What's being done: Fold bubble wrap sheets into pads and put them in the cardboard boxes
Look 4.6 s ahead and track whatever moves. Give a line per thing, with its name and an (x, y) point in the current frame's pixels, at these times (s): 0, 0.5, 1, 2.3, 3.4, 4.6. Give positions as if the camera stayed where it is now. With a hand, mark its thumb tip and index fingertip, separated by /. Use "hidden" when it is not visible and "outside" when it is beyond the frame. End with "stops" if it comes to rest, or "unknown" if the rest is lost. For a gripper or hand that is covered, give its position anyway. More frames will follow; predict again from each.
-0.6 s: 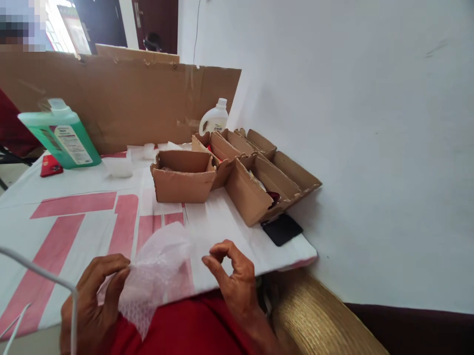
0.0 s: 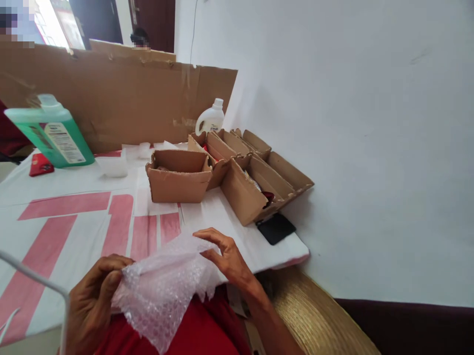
long clear bubble wrap sheet: (164, 288) (142, 295) (175, 255) (172, 251) (176, 252) (173, 249)
left hand: (119, 268)/(123, 272) (97, 265)/(105, 278) (127, 230)/(128, 232) (149, 291)/(146, 250) (131, 262)/(126, 265) (169, 285)/(179, 267)
right hand: (198, 250)/(193, 240) (197, 249)/(193, 248) (216, 215)/(219, 222) (214, 288)/(214, 242) (225, 251)/(227, 259) (162, 283)/(170, 250)

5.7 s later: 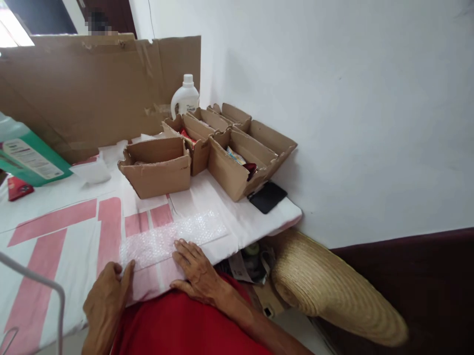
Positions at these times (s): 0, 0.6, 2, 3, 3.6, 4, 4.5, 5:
long clear bubble wrap sheet: (172, 240) (170, 237) (202, 224) (186, 240) (188, 244) (192, 240) (159, 139) (154, 167)
left hand: (130, 261)/(120, 274) (137, 251)/(127, 257) (198, 227)/(196, 224) (178, 254)/(176, 240) (193, 258)/(198, 237) (179, 249)/(194, 235) (147, 179)/(132, 156) (144, 190)/(144, 176)
right hand: (170, 288)/(171, 255) (172, 284)/(173, 254) (195, 256)/(194, 240) (201, 248)/(202, 238) (187, 254)/(194, 226) (191, 263)/(193, 230) (168, 142)/(166, 144) (160, 176)/(159, 172)

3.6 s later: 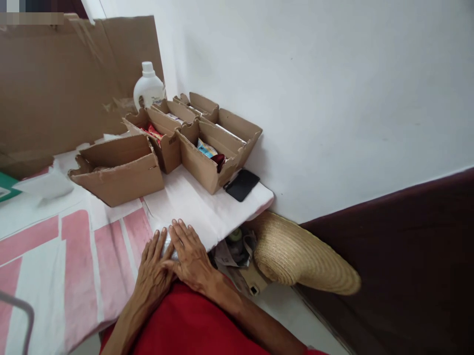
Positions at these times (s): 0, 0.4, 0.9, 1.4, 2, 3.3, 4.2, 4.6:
open cardboard box with dark red snack packets: (118, 171) (118, 171) (118, 171) (118, 171) (120, 171) outside outside outside
long clear bubble wrap sheet: (168, 247) (172, 241) (119, 142) (123, 173) outside stops
left hand: (172, 261)/(175, 238) (156, 255)/(170, 237) (103, 188)/(77, 165) (104, 201)/(99, 185) (90, 194)/(95, 186) outside (7, 222)/outside (47, 220)/outside
right hand: (164, 259)/(168, 229) (170, 267)/(169, 232) (121, 144)/(120, 146) (126, 181)/(125, 176) (148, 178)/(156, 166) outside outside/(7, 218) (132, 144)/(135, 140)

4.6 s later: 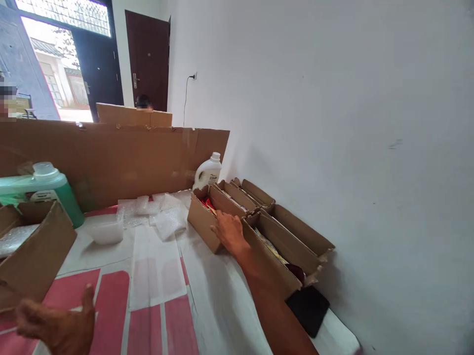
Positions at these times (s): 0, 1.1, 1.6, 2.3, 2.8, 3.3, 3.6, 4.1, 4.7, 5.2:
open cardboard box with bright red snack packets: (213, 215) (183, 241) (174, 232) stops
small clear bubble wrap sheet: (169, 223) (120, 238) (141, 285) outside outside outside outside outside outside outside
left hand: (107, 283)/(41, 292) (99, 256)/(104, 260) unknown
right hand: (203, 220)/(207, 217) (208, 256)/(193, 249) (165, 314)/(169, 276) (207, 335)/(221, 342) (203, 335)/(206, 304) (188, 343)/(191, 297) outside/(211, 324) outside outside outside

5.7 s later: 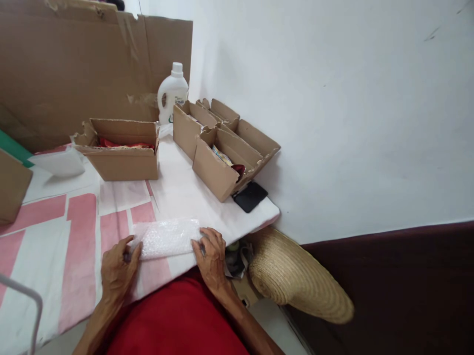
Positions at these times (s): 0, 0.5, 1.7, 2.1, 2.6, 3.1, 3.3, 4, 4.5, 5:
small clear bubble wrap sheet: (167, 240) (169, 237) (171, 234) (168, 243) (170, 234) (169, 235) (168, 235) (119, 118) (119, 140) (116, 137)
left hand: (139, 246)/(133, 237) (163, 266)/(165, 242) (150, 260)/(158, 255) (154, 267)/(158, 255) (162, 239)/(155, 222) (175, 257)/(180, 235) (167, 250)/(175, 231) (113, 164)/(100, 140) (107, 169)/(102, 151) (103, 152)/(81, 141)
right hand: (196, 240)/(196, 247) (187, 242)/(192, 229) (163, 256)/(160, 253) (182, 254)/(182, 261) (182, 234)/(185, 238) (163, 255)/(169, 224) (165, 254)/(172, 222) (138, 127)/(134, 127) (127, 156)/(124, 149) (113, 143)/(134, 157)

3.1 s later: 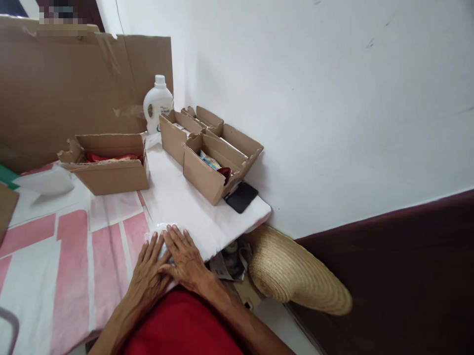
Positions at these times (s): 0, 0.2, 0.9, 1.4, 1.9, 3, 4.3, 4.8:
open cardboard box with bright red snack packets: (107, 164) (107, 164) (107, 164) (102, 161) (117, 166) (109, 178) outside outside
small clear bubble wrap sheet: (163, 245) (162, 245) (103, 134) (107, 154) (103, 152) (101, 169) (101, 169) hidden
left hand: (171, 267)/(174, 244) (162, 261)/(169, 240) (101, 178)/(86, 156) (96, 184)/(89, 167) (91, 167)/(68, 158) (71, 211)/(72, 198) outside unknown
right hand: (157, 266)/(162, 234) (160, 264)/(165, 231) (123, 141)/(119, 141) (116, 169)/(113, 162) (101, 158)/(122, 169) (139, 174)/(143, 177) outside (140, 171)/(136, 161)

